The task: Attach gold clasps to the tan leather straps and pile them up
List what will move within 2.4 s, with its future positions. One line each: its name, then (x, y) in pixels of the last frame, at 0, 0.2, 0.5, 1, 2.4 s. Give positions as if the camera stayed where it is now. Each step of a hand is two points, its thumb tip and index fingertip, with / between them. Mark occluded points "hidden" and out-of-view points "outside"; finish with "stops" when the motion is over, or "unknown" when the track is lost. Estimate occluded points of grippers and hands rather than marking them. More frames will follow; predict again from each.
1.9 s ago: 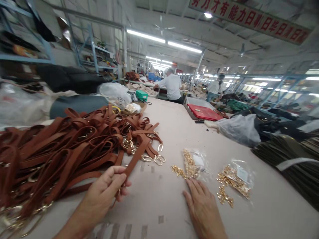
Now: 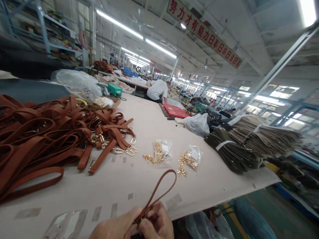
small gold rivet cap: hidden hidden hidden (179, 171) (146, 211)

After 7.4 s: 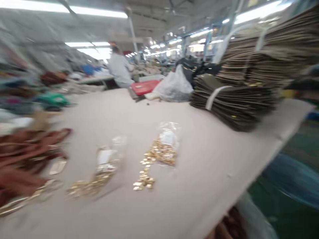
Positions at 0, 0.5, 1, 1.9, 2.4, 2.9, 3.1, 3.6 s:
small heap of gold rivets: (82, 189) (82, 189) (67, 193) hidden hidden hidden hidden hidden

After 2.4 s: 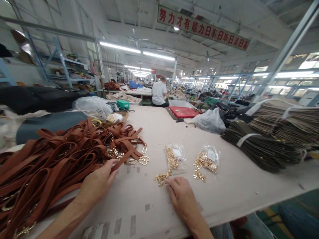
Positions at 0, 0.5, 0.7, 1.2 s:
tan leather strap with gold clasp: (120, 163) (158, 188) (177, 201) outside
right hand: (170, 186)/(165, 184) (159, 185)/(159, 184) (186, 191)/(180, 197) outside

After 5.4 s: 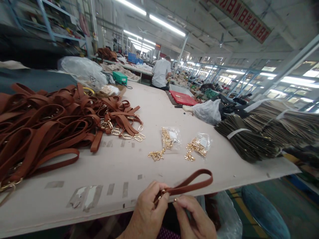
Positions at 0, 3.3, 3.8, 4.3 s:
tan leather strap with gold clasp: hidden (112, 140) (166, 194) (180, 208)
small gold rivet: hidden hidden (166, 208) (183, 203)
left hand: (168, 192)/(172, 198) (104, 146)/(106, 151) (160, 213)/(162, 184) (169, 228)/(169, 233)

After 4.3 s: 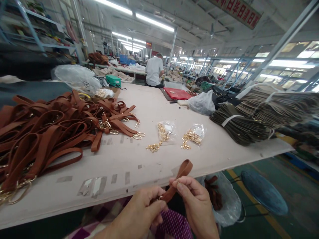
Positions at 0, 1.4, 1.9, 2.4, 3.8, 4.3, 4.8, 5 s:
tan leather strap with gold clasp: (174, 186) hidden hidden (160, 150) hidden (234, 183) hidden hidden
small gold rivet: (177, 181) hidden hidden (152, 161) hidden hidden hidden hidden

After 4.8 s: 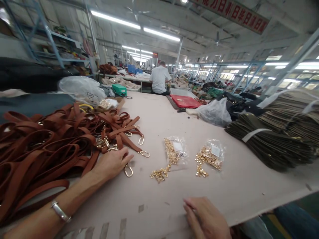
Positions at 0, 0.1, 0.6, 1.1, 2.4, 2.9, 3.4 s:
tan leather strap with gold clasp: (121, 146) (117, 148) (115, 169) (135, 195) (173, 215) hidden hidden
left hand: (130, 155)/(126, 159) (126, 160)/(122, 160) (113, 181)/(113, 166) (139, 220)/(139, 206) unknown
right hand: (182, 204)/(176, 199) (167, 190)/(161, 186) (160, 180)/(159, 185) (170, 202)/(169, 207) (163, 232)/(171, 232) (201, 176)/(193, 175) (192, 195)/(192, 196)

